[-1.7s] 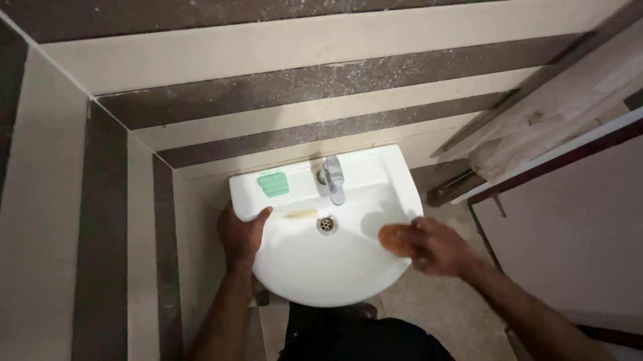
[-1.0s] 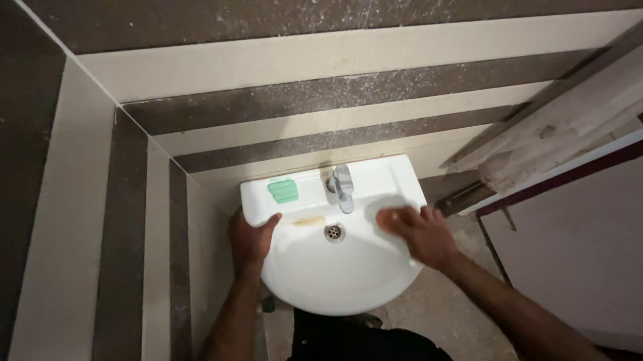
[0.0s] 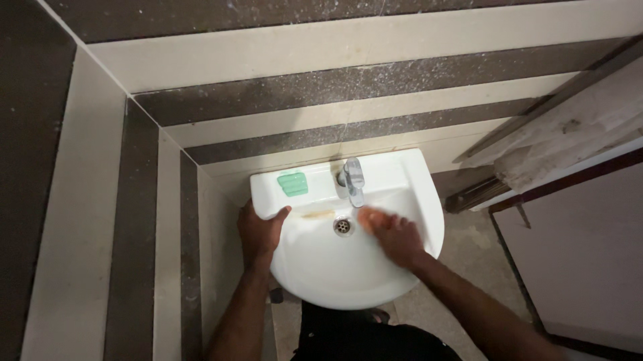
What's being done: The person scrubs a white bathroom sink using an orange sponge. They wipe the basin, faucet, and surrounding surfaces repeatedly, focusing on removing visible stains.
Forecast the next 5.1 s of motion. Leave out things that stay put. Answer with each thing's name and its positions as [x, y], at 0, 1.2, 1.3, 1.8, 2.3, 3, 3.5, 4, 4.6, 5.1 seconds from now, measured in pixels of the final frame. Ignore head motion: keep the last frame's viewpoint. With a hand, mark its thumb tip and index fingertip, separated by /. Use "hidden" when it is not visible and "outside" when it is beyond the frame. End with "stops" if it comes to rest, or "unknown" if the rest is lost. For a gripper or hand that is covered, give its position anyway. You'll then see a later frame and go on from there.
orange scrub brush: [374, 222] [336, 234] [326, 237] [347, 224] [334, 235] [331, 235] [343, 225] [332, 238] [339, 224] [332, 242]
right hand: [377, 240]/[367, 218] [341, 245]/[341, 222] [333, 254]/[332, 228] [339, 246]/[349, 219] [338, 251]/[333, 223] [335, 247]/[328, 228] [347, 239]/[344, 228] [341, 253]/[336, 236] [345, 235]/[346, 231] [343, 257]/[334, 239]

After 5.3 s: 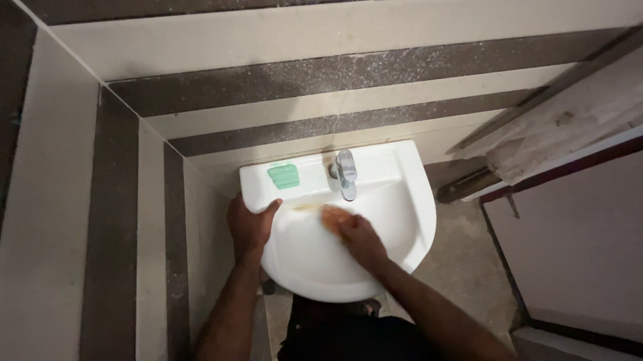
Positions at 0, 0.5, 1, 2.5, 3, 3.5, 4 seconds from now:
orange scrub brush: [337, 221] [330, 229] [339, 218] [333, 236] [348, 224] [355, 224] [353, 233]
right hand: [342, 231]/[345, 232] [338, 236]/[333, 227] [341, 238]/[343, 223] [336, 256]/[331, 227] [355, 241]/[344, 216] [354, 238]/[356, 216] [357, 252]/[352, 225]

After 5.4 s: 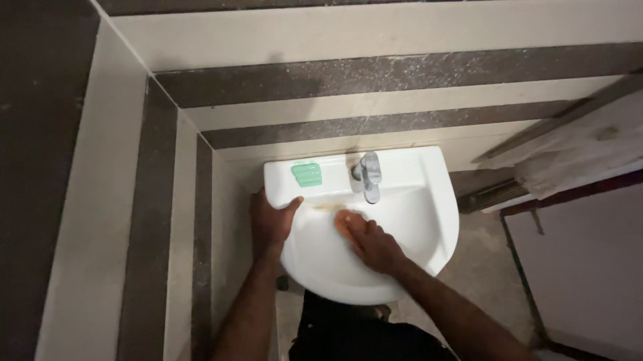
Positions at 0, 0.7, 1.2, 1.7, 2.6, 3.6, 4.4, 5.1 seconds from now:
orange scrub brush: [349, 227] [356, 221] [349, 226] [349, 223] [329, 220] [345, 221] [350, 221] [351, 220]
right hand: [352, 246]/[349, 216] [354, 238]/[364, 212] [353, 245]/[341, 218] [338, 232]/[351, 206] [318, 233]/[341, 207] [334, 238]/[355, 211] [340, 236]/[360, 212] [344, 238]/[357, 210]

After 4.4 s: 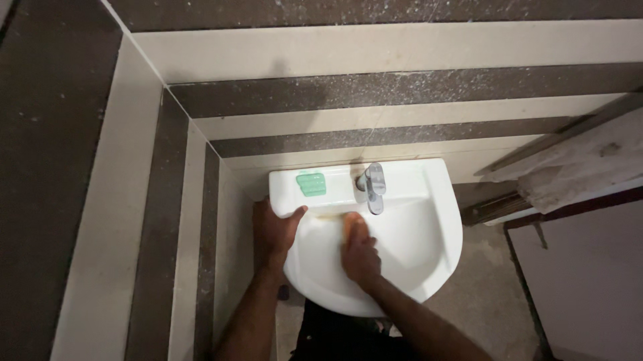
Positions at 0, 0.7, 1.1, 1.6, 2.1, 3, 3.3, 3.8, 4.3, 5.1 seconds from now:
orange scrub brush: [353, 230] [354, 229] [360, 229] [354, 231] [349, 242] [374, 241] [359, 271] [343, 266] [320, 241] [314, 246]
right hand: [343, 245]/[364, 221] [346, 247]/[360, 220] [348, 244]/[367, 220] [347, 249]/[360, 219] [345, 255]/[354, 227] [373, 259]/[374, 235] [358, 277]/[349, 267] [344, 270]/[338, 258] [320, 245]/[313, 231] [316, 252]/[316, 239]

